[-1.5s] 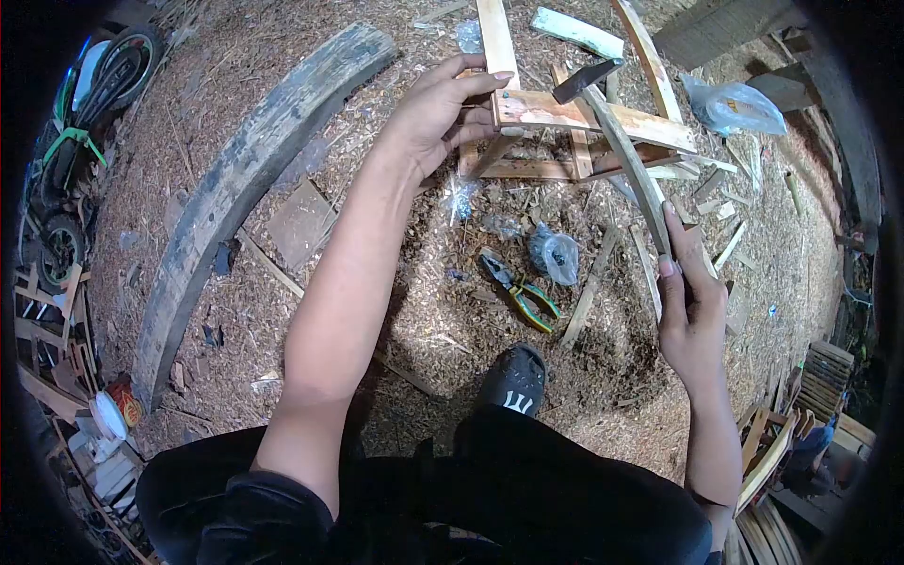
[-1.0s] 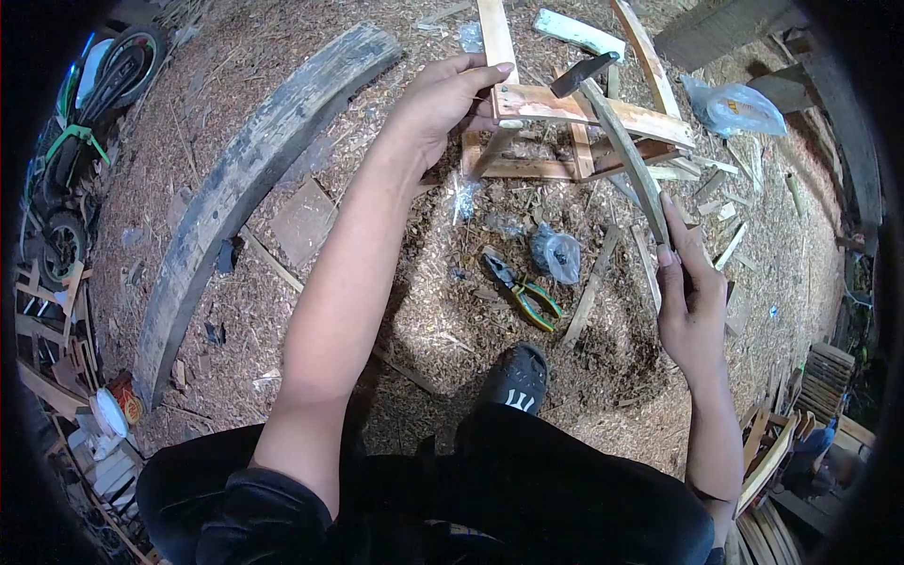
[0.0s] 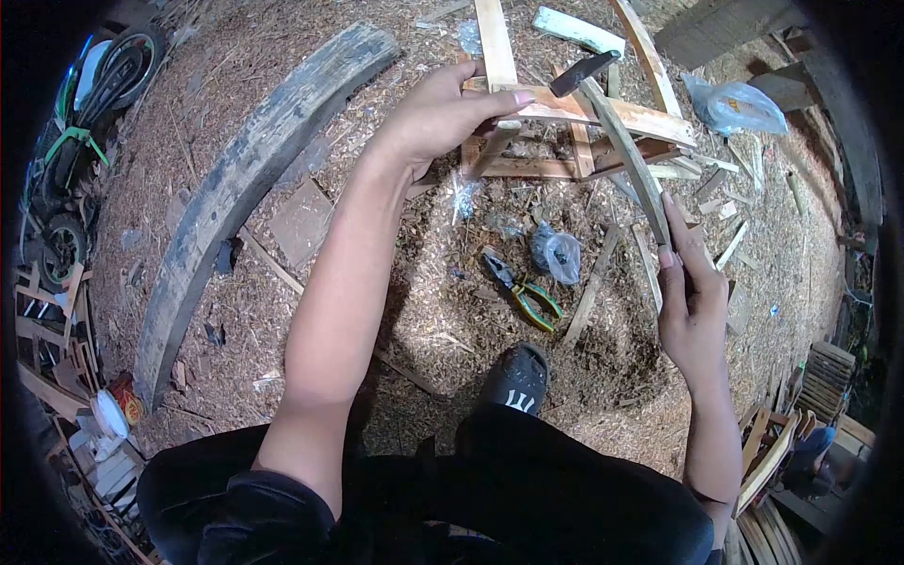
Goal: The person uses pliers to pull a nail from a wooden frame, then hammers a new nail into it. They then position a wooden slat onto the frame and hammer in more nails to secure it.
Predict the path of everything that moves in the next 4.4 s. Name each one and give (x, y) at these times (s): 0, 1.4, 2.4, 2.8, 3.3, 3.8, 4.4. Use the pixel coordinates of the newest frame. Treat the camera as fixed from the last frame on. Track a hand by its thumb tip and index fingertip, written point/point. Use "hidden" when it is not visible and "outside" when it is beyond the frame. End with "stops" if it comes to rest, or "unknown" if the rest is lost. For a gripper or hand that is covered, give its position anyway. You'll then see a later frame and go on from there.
hammer with wooden handle: (634, 165) (633, 162) (633, 162) (634, 164) (636, 163) (643, 136) (616, 153)
left hand: (521, 99)/(505, 85) (519, 137)/(520, 79) (514, 141)/(519, 81) (528, 137)/(526, 79) (515, 136)/(517, 74) (491, 138)/(520, 85) (491, 136)/(517, 86)

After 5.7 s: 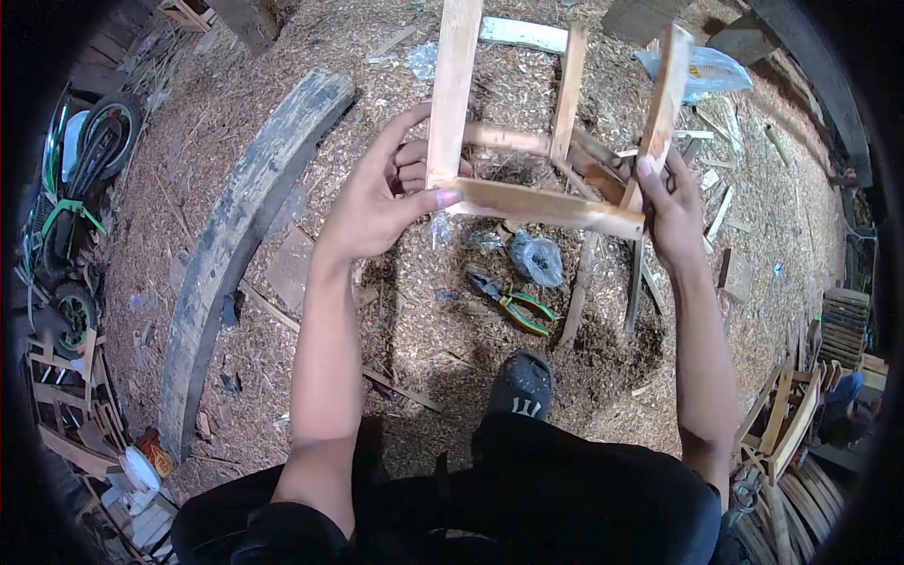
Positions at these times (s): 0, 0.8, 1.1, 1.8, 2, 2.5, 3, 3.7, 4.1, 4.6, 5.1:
wooden stool frame: (544, 145) (497, 149) (494, 150) (491, 150) (491, 149) (491, 148) (493, 148) (503, 120) (496, 162) (488, 159) (488, 159)
pale wooden slat: (640, 154) (640, 154) (640, 154) (640, 154) (640, 154) (640, 154) (640, 154) (640, 154) (640, 154) (634, 158) (681, 167)
left hand: (462, 192)/(437, 107) (438, 187)/(420, 181) (433, 186)/(418, 177) (431, 185)/(417, 184) (432, 190)/(420, 181) (436, 193)/(420, 191) (444, 214)/(423, 202) (440, 165)/(420, 158) (436, 224)/(424, 205) stops
right hand: (640, 159)/(636, 142) (551, 205)/(561, 197) (552, 208)/(563, 200) (550, 205)/(563, 196) (551, 205)/(564, 201) (554, 209)/(565, 202) (547, 227)/(555, 203) (584, 194)/(606, 153) (567, 244)/(571, 212) (631, 168)/(628, 148) (686, 156)/(683, 143)

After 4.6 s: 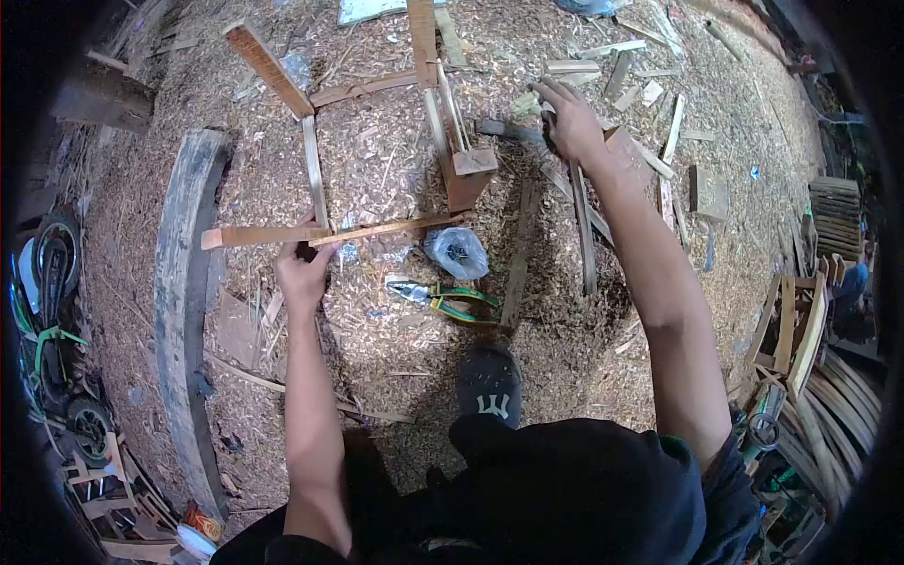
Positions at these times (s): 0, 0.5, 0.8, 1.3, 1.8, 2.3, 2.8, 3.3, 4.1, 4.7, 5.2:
wooden stool frame: (374, 155) (373, 155) (374, 151) (378, 155) (368, 146) (362, 132) (347, 98) (349, 114) (351, 132) stops
pale wooden slat: (544, 96) (601, 91) (645, 104) (637, 132) (517, 175) (550, 64) (330, 173) (336, 165) (353, 167) stops
left hand: (336, 244)/(323, 232) (337, 241)/(323, 229) (336, 242)/(322, 227) (337, 243)/(316, 218) (326, 224)/(306, 213) (298, 204)/(294, 196) (291, 198)/(297, 185) (265, 186)/(284, 180) (244, 190)/(279, 184) (248, 199)/(228, 185) (252, 200)/(237, 188)
right hand: (546, 107)/(536, 85) (607, 75)/(600, 61) (682, 90)/(668, 79) (686, 95)/(660, 83) (476, 155)/(482, 125) (548, 78)/(548, 44) (316, 211)/(280, 159) (403, 138)/(365, 98) (495, 133)/(496, 80) (492, 145)/(504, 121) (495, 141)/(507, 119)

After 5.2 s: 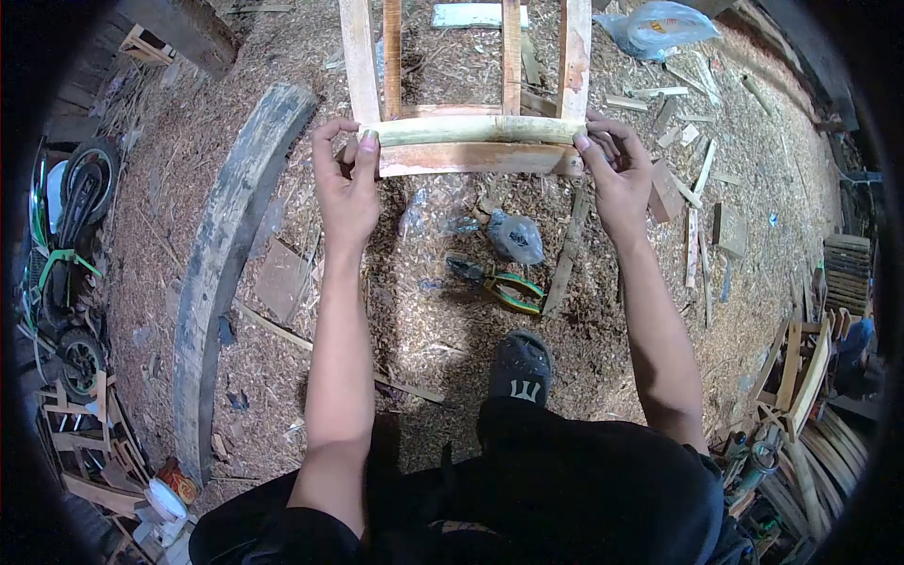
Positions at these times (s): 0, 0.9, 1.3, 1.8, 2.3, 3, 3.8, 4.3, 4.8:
right hand: (579, 140)/(590, 125) (583, 137)/(586, 132) (583, 138)/(587, 135) (583, 141)/(588, 137) (585, 138)/(589, 127) (582, 134)/(586, 112) (580, 140)/(581, 118) (584, 143)/(593, 129) (593, 156)/(588, 152)

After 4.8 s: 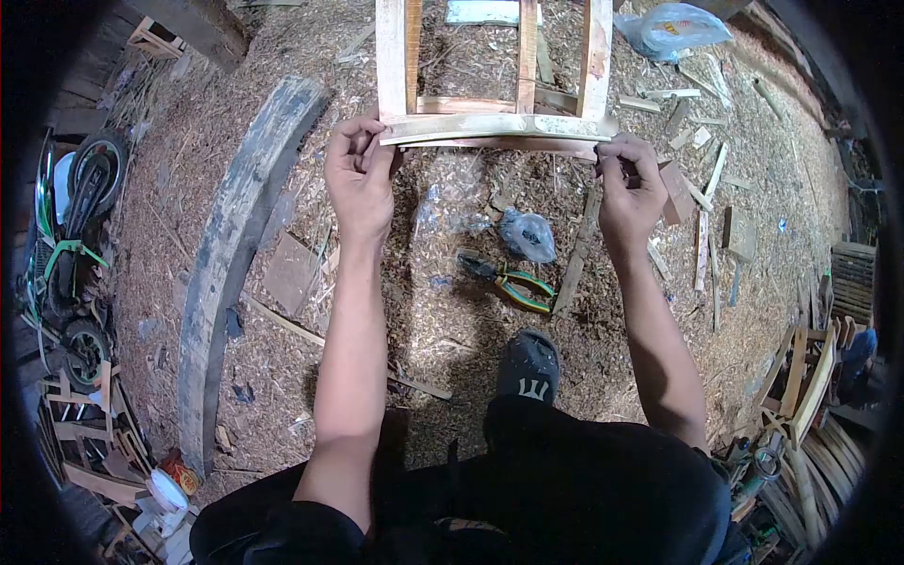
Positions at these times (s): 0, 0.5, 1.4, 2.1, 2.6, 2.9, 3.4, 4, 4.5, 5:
wooden stool frame: (492, 99) (491, 99) (444, 57) (451, 50) stops
hammer with wooden handle: hidden hidden (647, 206) (647, 206) (647, 206) (624, 200) (332, 256) (171, 248) (170, 247) (177, 232)
pale wooden slat: (497, 127) (494, 127) (607, 163) (513, 200) (455, 216) (295, 254) (225, 223) (235, 216) (241, 208) (242, 206)
left hand: (388, 136)/(378, 127) (389, 135)/(377, 124) (337, 36)/(331, 31) (518, 192)/(521, 203) (465, 199)/(472, 220) (306, 250)/(303, 269) (237, 225)/(237, 199) (240, 224)/(243, 199) (245, 214)/(249, 190) (244, 214)/(250, 190)
right hand: (608, 156)/(603, 151) (597, 143)/(609, 128) (671, 196)/(670, 194) (560, 246)/(561, 249) (630, 232)/(653, 224) (647, 245)/(659, 241) (565, 295)/(558, 254) (314, 227)/(300, 199) (318, 226)/(298, 197) (320, 218)/(299, 191)

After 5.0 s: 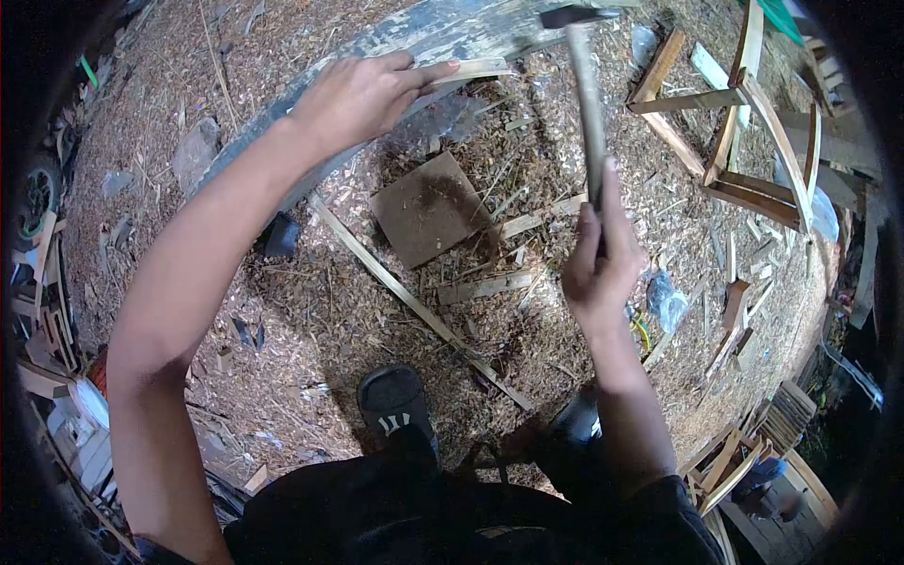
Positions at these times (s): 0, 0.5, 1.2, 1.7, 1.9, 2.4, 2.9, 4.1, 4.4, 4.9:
hammer with wooden handle: (592, 116) (584, 126) (614, 123) (587, 129) (564, 146) (601, 223) (645, 257) (668, 282) stops
pale wooden slat: (421, 78) (425, 74) (423, 73) (427, 73) (431, 75) (436, 71) (454, 97) (495, 222) (492, 223) (494, 232)
green and yellow pliers: (638, 328) (638, 328) (638, 328) (638, 328) (638, 328) (638, 328) (638, 328) (583, 256) (587, 264) (597, 285)
left hand: (414, 91)/(456, 67) (419, 86)/(457, 62) (416, 86)/(458, 63) (419, 84)/(461, 62) (423, 85)/(460, 63) (445, 69)/(445, 63) (451, 102)/(444, 103) (523, 205)/(505, 237) (519, 209)/(516, 231) (525, 228)/(522, 240)
right hand: (584, 201)/(594, 155) (581, 205)/(590, 159) (596, 214)/(619, 169) (587, 213)/(595, 160) (570, 215)/(572, 166) (603, 278)/(609, 257) (614, 309)/(615, 295) (592, 299)/(577, 240) (597, 310)/(571, 248) (594, 302)/(559, 277)

